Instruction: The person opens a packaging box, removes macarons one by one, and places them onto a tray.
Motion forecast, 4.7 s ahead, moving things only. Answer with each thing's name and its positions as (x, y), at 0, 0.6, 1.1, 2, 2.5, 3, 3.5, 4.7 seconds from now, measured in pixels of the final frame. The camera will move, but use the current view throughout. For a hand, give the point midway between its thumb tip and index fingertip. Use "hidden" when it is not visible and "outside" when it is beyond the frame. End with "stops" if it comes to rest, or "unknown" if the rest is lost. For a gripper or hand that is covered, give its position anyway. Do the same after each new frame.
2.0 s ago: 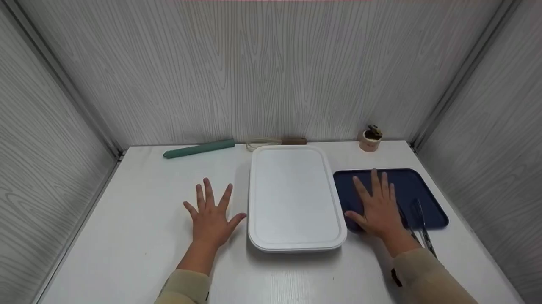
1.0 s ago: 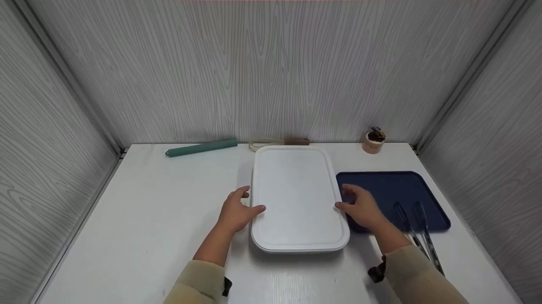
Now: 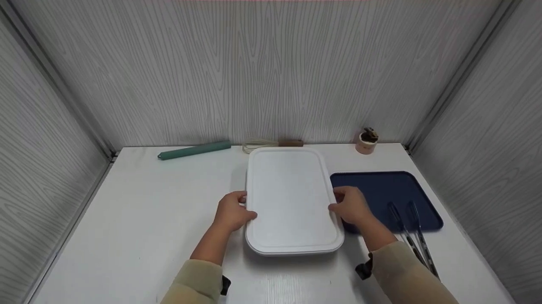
white rectangular box lid: (292, 198) (286, 193) (259, 191) (225, 196) (208, 199) (197, 201) (191, 203) (186, 214)
left hand: (247, 198) (241, 192) (213, 190) (176, 198) (156, 203) (146, 206) (141, 208) (138, 217)
right hand: (328, 194) (326, 187) (299, 185) (270, 196) (247, 200) (234, 204) (225, 204) (210, 213)

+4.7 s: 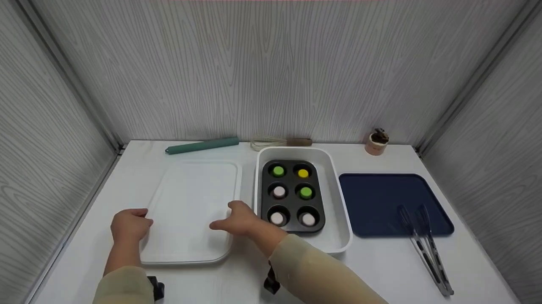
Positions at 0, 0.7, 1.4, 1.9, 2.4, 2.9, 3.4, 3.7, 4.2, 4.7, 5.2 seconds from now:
metal tongs: (427, 245) (427, 245) (427, 245) (427, 245) (427, 245) (427, 245) (429, 242) (428, 241) (432, 234) (395, 205) (337, 203)
left hand: (145, 212) (150, 212) (163, 190) (244, 205) (265, 224) (265, 225) (263, 225) (262, 224) (262, 226) (262, 224) (262, 219)
right hand: (217, 210) (217, 209) (238, 185) (321, 159) (394, 178) (434, 216) (424, 232) (422, 235) (423, 229) (386, 201) (330, 199)

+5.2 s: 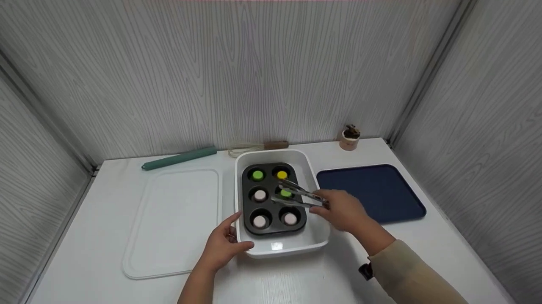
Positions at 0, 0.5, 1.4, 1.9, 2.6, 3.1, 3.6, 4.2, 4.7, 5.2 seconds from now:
metal tongs: (313, 199) (293, 213) (288, 215) (286, 215) (287, 213) (293, 200) (323, 175) (350, 171) (349, 178) (346, 182)
pink macaron: (259, 221) (259, 221) (259, 221) (259, 218) (258, 215) (263, 197) (297, 168) (328, 162) (327, 170) (326, 175)
right hand: (308, 197) (291, 211) (289, 215) (287, 217) (287, 216) (297, 203) (328, 180) (351, 173) (351, 180) (350, 185)

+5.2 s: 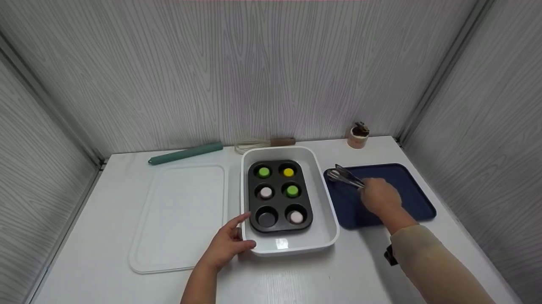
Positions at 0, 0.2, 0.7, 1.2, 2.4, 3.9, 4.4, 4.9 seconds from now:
metal tongs: (356, 182) (356, 182) (356, 182) (362, 178) (299, 184) (281, 194) stops
right hand: (358, 184) (357, 185) (356, 186) (361, 178) (299, 187) (291, 202) (287, 197) (288, 195)

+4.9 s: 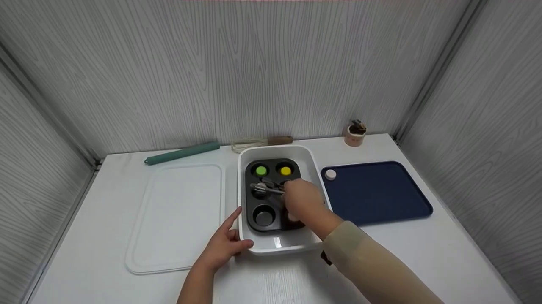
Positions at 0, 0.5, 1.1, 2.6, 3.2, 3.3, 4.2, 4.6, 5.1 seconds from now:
metal tongs: (280, 189) (287, 186) (310, 176) (379, 171) (379, 176) (379, 176) (381, 179) (383, 170) (380, 169)
pink macaron: (261, 187) (265, 182) (287, 170) (360, 163) (360, 170) stops
right hand: (285, 194) (293, 189) (313, 180) (381, 173) (380, 179) (381, 180) (381, 182) (384, 172) (379, 174)

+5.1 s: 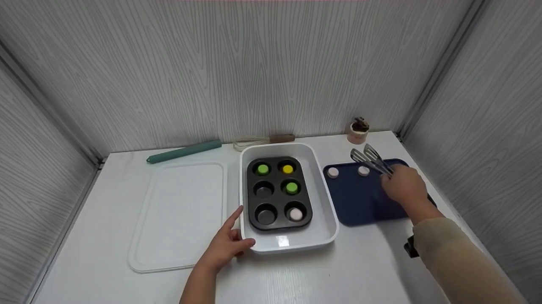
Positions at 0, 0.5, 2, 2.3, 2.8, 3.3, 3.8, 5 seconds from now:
metal tongs: (383, 167) (355, 166) (289, 166) (286, 168) (282, 170) (275, 171) (278, 170) (349, 147)
green macaron: (263, 169) (263, 169) (263, 169) (263, 169) (263, 169) (260, 168) (260, 166) (326, 139)
right hand: (382, 172) (355, 164) (291, 168) (287, 172) (286, 174) (281, 171) (283, 172) (351, 149)

